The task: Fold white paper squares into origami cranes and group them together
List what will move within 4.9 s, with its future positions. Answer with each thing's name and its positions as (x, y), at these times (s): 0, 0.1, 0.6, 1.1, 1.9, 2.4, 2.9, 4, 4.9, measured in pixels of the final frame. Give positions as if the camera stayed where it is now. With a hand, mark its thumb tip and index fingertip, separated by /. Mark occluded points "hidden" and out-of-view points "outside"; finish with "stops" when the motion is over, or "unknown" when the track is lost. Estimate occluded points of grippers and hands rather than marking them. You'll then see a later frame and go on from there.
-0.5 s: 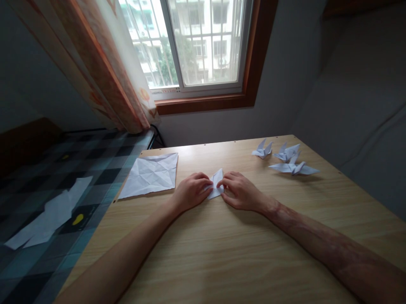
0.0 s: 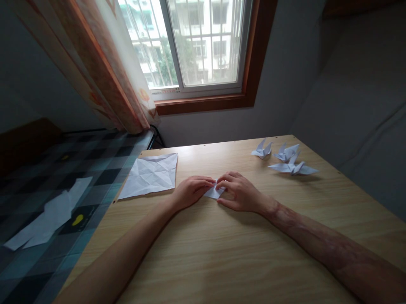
left hand: (211, 188)/(216, 189) (210, 187)/(215, 188) (213, 197)/(213, 196) (213, 198)/(212, 200) (213, 194)/(211, 193) (213, 196)/(215, 196) (212, 197)/(215, 197) (212, 192)/(211, 193) (215, 198)/(214, 189)
right hand: (219, 200)/(217, 192) (218, 200)/(217, 193) (216, 200)/(216, 197) (218, 196)/(214, 193) (219, 194)/(223, 195) (223, 192)/(219, 195) (224, 191)/(220, 188) (219, 194)/(218, 188) (220, 187)/(219, 186)

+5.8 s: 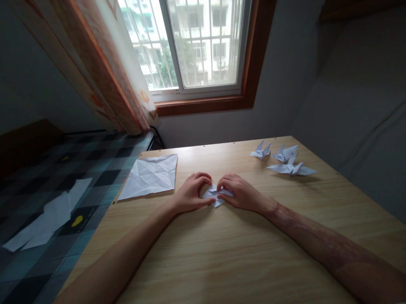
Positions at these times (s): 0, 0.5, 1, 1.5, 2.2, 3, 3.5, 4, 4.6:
partly folded white origami paper: (216, 195) (216, 195) (217, 195) (217, 195) (215, 186) (215, 187) (217, 188) stops
left hand: (215, 201)/(213, 187) (214, 201)/(214, 186) (215, 202)/(216, 186) (214, 201)/(212, 187) (212, 187)/(212, 189) (215, 195)/(213, 197) (213, 195)/(215, 193) (215, 194)/(217, 194) (214, 193)/(216, 185)
right hand: (219, 196)/(219, 193) (218, 201)/(217, 193) (218, 201)/(217, 195) (218, 194)/(220, 190) (222, 185)/(220, 186) (219, 193)/(220, 196) (221, 190)/(217, 185) (221, 189)/(223, 185) (223, 186)/(221, 185)

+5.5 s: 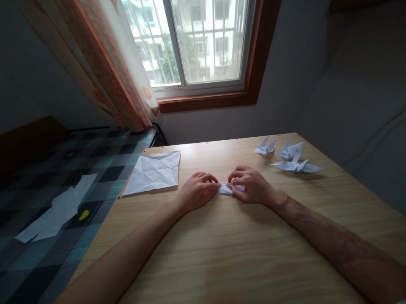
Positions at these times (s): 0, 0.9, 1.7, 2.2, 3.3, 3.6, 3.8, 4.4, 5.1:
partly folded white origami paper: (226, 188) (229, 187) (224, 183) (223, 181) (216, 182) (216, 182) (220, 183) (220, 179) (222, 182)
left hand: (218, 189)/(222, 188) (217, 189)/(221, 188) (214, 184)/(213, 182) (214, 187)/(216, 189) (205, 174)/(202, 176) (211, 183)/(205, 173) (213, 186)/(210, 172) (215, 181)/(213, 180) (219, 188)/(221, 187)
right hand: (231, 187)/(231, 192) (239, 179)/(238, 186) (233, 190)/(229, 182) (232, 183)/(230, 180) (227, 187)/(227, 189) (227, 187)/(229, 189) (226, 185)/(228, 183) (228, 181)/(228, 179) (227, 184)/(228, 184)

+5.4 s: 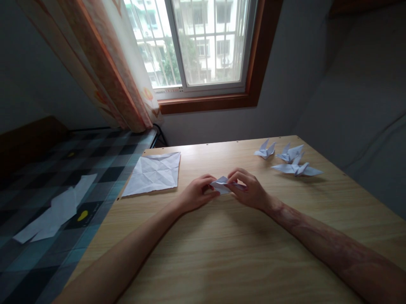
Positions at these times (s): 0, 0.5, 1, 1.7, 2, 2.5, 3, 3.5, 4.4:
left hand: (221, 194)/(221, 189) (216, 182)/(214, 184) (215, 182)/(214, 173) (218, 191)/(219, 185) (215, 182)/(214, 185) (214, 181)/(213, 184) (217, 192)/(218, 188) (213, 186)/(212, 185) (217, 190)/(216, 180)
right hand: (227, 185)/(230, 187) (229, 178)/(230, 176) (226, 180)/(224, 176) (225, 182)/(222, 180) (224, 183)/(221, 182) (224, 187)/(220, 181) (224, 190)/(224, 188) (224, 183)/(225, 184) (225, 186)/(222, 179)

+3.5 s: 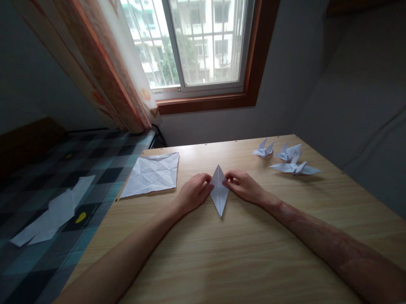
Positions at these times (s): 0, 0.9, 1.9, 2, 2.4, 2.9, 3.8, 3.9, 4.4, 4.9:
partly folded white origami paper: (219, 190) (218, 186) (222, 190) (222, 190) (218, 182) (218, 183) stops
left hand: (212, 186)/(211, 185) (216, 190)/(215, 180) (217, 188)/(213, 178) (218, 187)/(215, 179) (214, 181)/(212, 186) (196, 183)/(209, 181) (205, 187)/(209, 189) (205, 187)/(209, 190) (217, 192)/(213, 192) (216, 193)/(214, 190)
right hand: (223, 183)/(224, 184) (224, 186)/(220, 179) (226, 181)/(225, 179) (225, 181)/(225, 179) (222, 185)/(222, 176) (236, 185)/(228, 185) (221, 195)/(222, 189) (221, 193)/(223, 189) (221, 195)/(223, 192) (225, 195)/(223, 190)

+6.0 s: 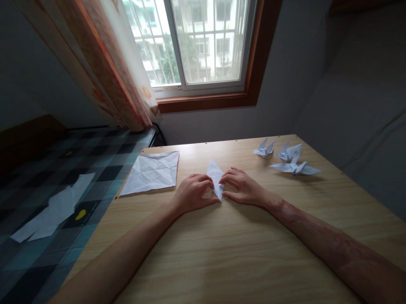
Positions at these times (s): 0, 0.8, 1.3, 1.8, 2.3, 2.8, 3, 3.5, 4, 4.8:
partly folded white origami paper: (216, 180) (219, 191) (216, 191) (216, 193) (216, 193) (216, 193) (216, 193) (216, 192) (215, 190) (216, 185)
left hand: (219, 201)/(214, 190) (212, 188)/(213, 186) (211, 184)/(211, 177) (212, 184)/(212, 184) (216, 201)/(219, 175) (220, 218)/(218, 173) (218, 220)/(220, 175) (217, 195)/(213, 183) (211, 185)/(213, 186) (210, 188)/(212, 189)
right hand: (224, 193)/(220, 186) (224, 185)/(224, 189) (226, 187)/(220, 177) (224, 187)/(215, 183) (221, 192)/(216, 183) (219, 210)/(213, 178) (220, 212)/(213, 179) (224, 188)/(225, 187) (222, 189)/(222, 178) (222, 191)/(223, 190)

